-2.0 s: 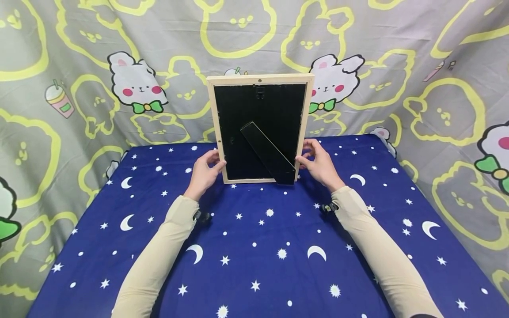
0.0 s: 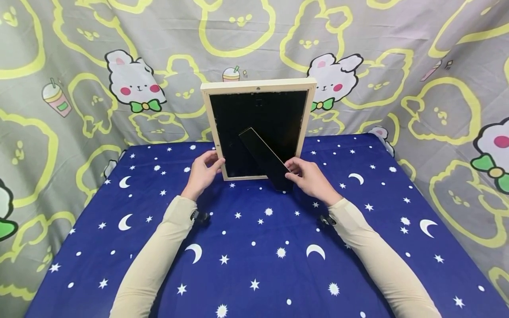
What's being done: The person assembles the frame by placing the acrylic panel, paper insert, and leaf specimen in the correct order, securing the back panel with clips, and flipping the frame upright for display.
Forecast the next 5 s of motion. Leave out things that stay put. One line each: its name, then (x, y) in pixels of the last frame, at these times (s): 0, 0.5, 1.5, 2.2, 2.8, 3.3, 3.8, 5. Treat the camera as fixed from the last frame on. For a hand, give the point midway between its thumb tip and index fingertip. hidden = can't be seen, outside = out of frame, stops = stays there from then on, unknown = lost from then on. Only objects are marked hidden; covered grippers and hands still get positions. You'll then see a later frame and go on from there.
wooden picture frame with leaves: (258, 133) (259, 135) (260, 141) (261, 145) stops
left hand: (223, 156) (223, 157) (223, 161) (223, 165) (224, 166) (224, 165) (209, 145) (201, 136)
right hand: (286, 172) (286, 181) (287, 190) (287, 195) (289, 198) (288, 194) (317, 159) (324, 142)

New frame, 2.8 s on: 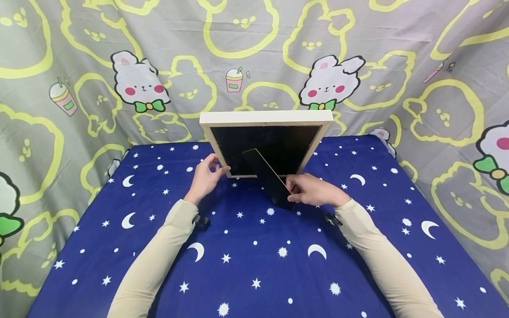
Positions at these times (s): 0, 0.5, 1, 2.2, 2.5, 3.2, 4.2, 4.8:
wooden picture frame with leaves: (265, 146) (264, 147) (265, 147) (265, 146) (266, 147) (277, 151) (283, 155) (285, 155)
left hand: (226, 165) (227, 164) (212, 144) (205, 135) (206, 138) (224, 155) (240, 165) (242, 166)
right hand: (290, 198) (290, 194) (319, 159) (326, 141) (329, 140) (340, 131) (341, 130) (304, 131)

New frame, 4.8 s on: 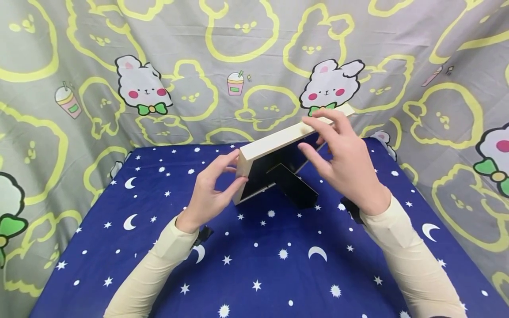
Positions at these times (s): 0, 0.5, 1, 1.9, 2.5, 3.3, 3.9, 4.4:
wooden picture frame with leaves: (285, 156) (285, 156) (281, 155) (278, 157) (280, 162) stops
left hand: (242, 168) (243, 168) (259, 173) (310, 177) (324, 174) (249, 128) (251, 138) (248, 140)
right hand: (303, 134) (284, 138) (288, 131) (302, 122) (312, 111) (351, 163) (312, 192) (312, 187)

